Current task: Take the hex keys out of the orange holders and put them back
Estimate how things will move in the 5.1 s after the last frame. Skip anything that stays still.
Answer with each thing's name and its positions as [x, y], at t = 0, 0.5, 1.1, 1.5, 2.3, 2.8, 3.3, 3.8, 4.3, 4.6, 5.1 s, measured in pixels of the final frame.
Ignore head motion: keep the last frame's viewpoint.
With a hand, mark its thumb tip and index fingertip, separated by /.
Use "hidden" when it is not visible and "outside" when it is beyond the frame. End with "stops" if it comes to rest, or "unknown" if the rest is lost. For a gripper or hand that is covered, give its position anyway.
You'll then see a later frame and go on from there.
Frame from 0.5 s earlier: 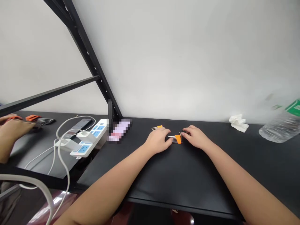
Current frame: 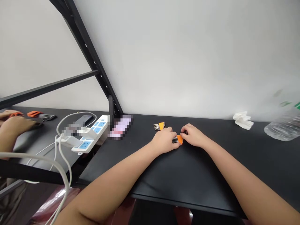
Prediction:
orange hex key holder: [180, 139] [177, 138] [176, 140] [177, 141] [177, 139] [176, 139] [175, 139] [177, 138] [176, 139] [176, 139] [174, 138]
bunch of longer hex keys: hidden hidden hidden hidden hidden hidden hidden hidden [181, 138] [184, 137] [187, 136]
left hand: [180, 143]/[175, 139] [178, 144]/[174, 138] [176, 145]/[176, 137] [177, 145]/[177, 141] [177, 145]/[176, 140] [177, 144]/[174, 140] [177, 144]/[174, 139] [177, 144]/[177, 137] [175, 144]/[176, 139] [176, 143]/[175, 139] [173, 142]/[172, 138]
right hand: [182, 133]/[182, 134] [183, 135]/[179, 138] [184, 142]/[179, 145] [183, 137]/[182, 139] [185, 139]/[184, 143] [182, 145]/[183, 150] [186, 139]/[185, 142] [183, 140]/[183, 139] [181, 139]/[181, 138] [183, 139]/[185, 137] [194, 136]/[196, 135]

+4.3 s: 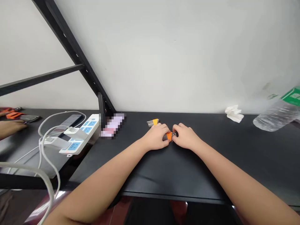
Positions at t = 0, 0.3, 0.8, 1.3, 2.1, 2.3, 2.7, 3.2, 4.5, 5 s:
orange hex key holder: [169, 136] [169, 135] [167, 134] [168, 138] [169, 139] [168, 139] [169, 137] [170, 140] [168, 142] [167, 140]
bunch of longer hex keys: [172, 134] [175, 133] [180, 132] stops
bunch of shorter hex keys: hidden hidden [170, 137] [171, 141] [175, 139] [174, 140] [175, 138] [176, 138] [179, 137] [179, 138]
left hand: [169, 140]/[170, 135] [169, 139]/[169, 135] [167, 138]/[166, 135] [168, 143]/[165, 138] [169, 145]/[166, 139] [172, 144]/[166, 138] [171, 143]/[166, 137] [172, 144]/[167, 139] [168, 147]/[170, 142] [166, 145]/[169, 139]
right hand: [175, 135]/[175, 134] [177, 135]/[179, 132] [187, 132]/[190, 130] [174, 143]/[175, 143] [180, 141]/[176, 138] [181, 141]/[178, 140] [181, 140]/[179, 137] [182, 139]/[180, 137] [185, 137]/[181, 135] [188, 138]/[187, 140]

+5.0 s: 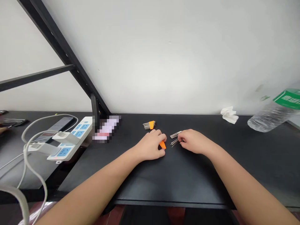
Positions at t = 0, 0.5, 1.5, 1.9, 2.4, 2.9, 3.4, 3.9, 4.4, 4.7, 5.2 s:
orange hex key holder: [163, 145] [163, 145] [164, 146] [164, 146] [165, 146] [163, 143] [163, 143] [162, 141] [161, 140] [161, 136] [163, 136]
large silver hex key: hidden hidden hidden hidden hidden hidden hidden [176, 133] [179, 127] [170, 132] [171, 130]
left hand: [162, 150]/[164, 144] [162, 150]/[165, 144] [164, 150]/[171, 144] [163, 150]/[171, 145] [164, 151]/[172, 142] [163, 148]/[167, 138] [163, 148]/[167, 138] [164, 147]/[163, 138] [163, 146]/[162, 138] [163, 142]/[163, 135] [164, 142]/[166, 133]
right hand: [184, 142]/[183, 144] [184, 140]/[183, 143] [189, 137]/[186, 141] [184, 136]/[181, 138] [182, 136]/[178, 135] [180, 143]/[179, 145] [182, 137]/[179, 134] [185, 132]/[182, 133] [187, 129]/[183, 127] [179, 130]/[174, 131] [181, 129]/[175, 128]

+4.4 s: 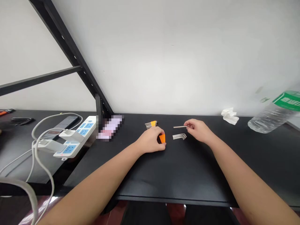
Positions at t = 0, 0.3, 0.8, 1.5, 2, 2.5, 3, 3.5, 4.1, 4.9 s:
orange hex key holder: [163, 139] [162, 135] [165, 136] [165, 136] [167, 136] [162, 130] [163, 134] [164, 132] [166, 138] [167, 138]
large silver hex key: [180, 127] [171, 131] [173, 129] [172, 131] [169, 131] hidden hidden hidden hidden hidden
long silver hex key: hidden hidden hidden hidden hidden [180, 133] [173, 130] [173, 129] [171, 134] [170, 134]
left hand: [165, 145]/[164, 138] [165, 141]/[165, 134] [166, 141]/[168, 133] [166, 142]/[167, 131] [167, 141]/[167, 129] [163, 133]/[159, 126] [164, 138]/[161, 129] [165, 139]/[161, 130] [167, 143]/[165, 134] [168, 144]/[165, 134]
right hand: [188, 129]/[184, 127] [180, 130]/[176, 130] [182, 128]/[177, 128] [182, 129]/[176, 129] [174, 130]/[168, 128] [188, 133]/[187, 135] [181, 128]/[181, 130] [181, 128]/[178, 131] [176, 133]/[171, 133] [172, 136]/[172, 135]

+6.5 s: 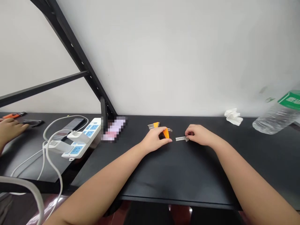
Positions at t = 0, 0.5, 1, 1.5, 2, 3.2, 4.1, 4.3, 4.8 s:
medium silver hex key: [181, 137] [174, 132] [173, 132] [173, 135] [173, 134] hidden hidden hidden hidden
thin silver hex key: hidden hidden hidden hidden hidden [181, 132] [174, 134] [173, 135] [174, 139]
left hand: [172, 141]/[169, 133] [171, 140]/[167, 136] [173, 143]/[165, 139] [172, 141]/[166, 138] [173, 145]/[168, 139] [172, 142]/[167, 138] [172, 142]/[166, 138] [172, 143]/[167, 139] [174, 146]/[167, 141]
right hand: [188, 137]/[187, 138] [182, 132]/[180, 133] [182, 132]/[176, 135] [181, 133]/[175, 136] [183, 132]/[176, 136] [188, 135]/[187, 135] [181, 134]/[176, 137] [181, 134]/[176, 137] [179, 138]/[174, 142]

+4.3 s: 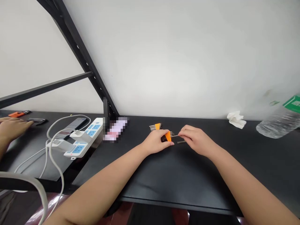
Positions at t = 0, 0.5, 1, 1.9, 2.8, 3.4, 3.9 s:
small silver hex key: hidden hidden hidden hidden [183, 140] [178, 138] [177, 136]
right hand: [184, 135]/[179, 138] [181, 139]/[176, 143] [185, 135]/[180, 138] [177, 140]/[177, 143] [190, 140]/[190, 143] [186, 139]/[186, 141] [184, 136]/[183, 139]

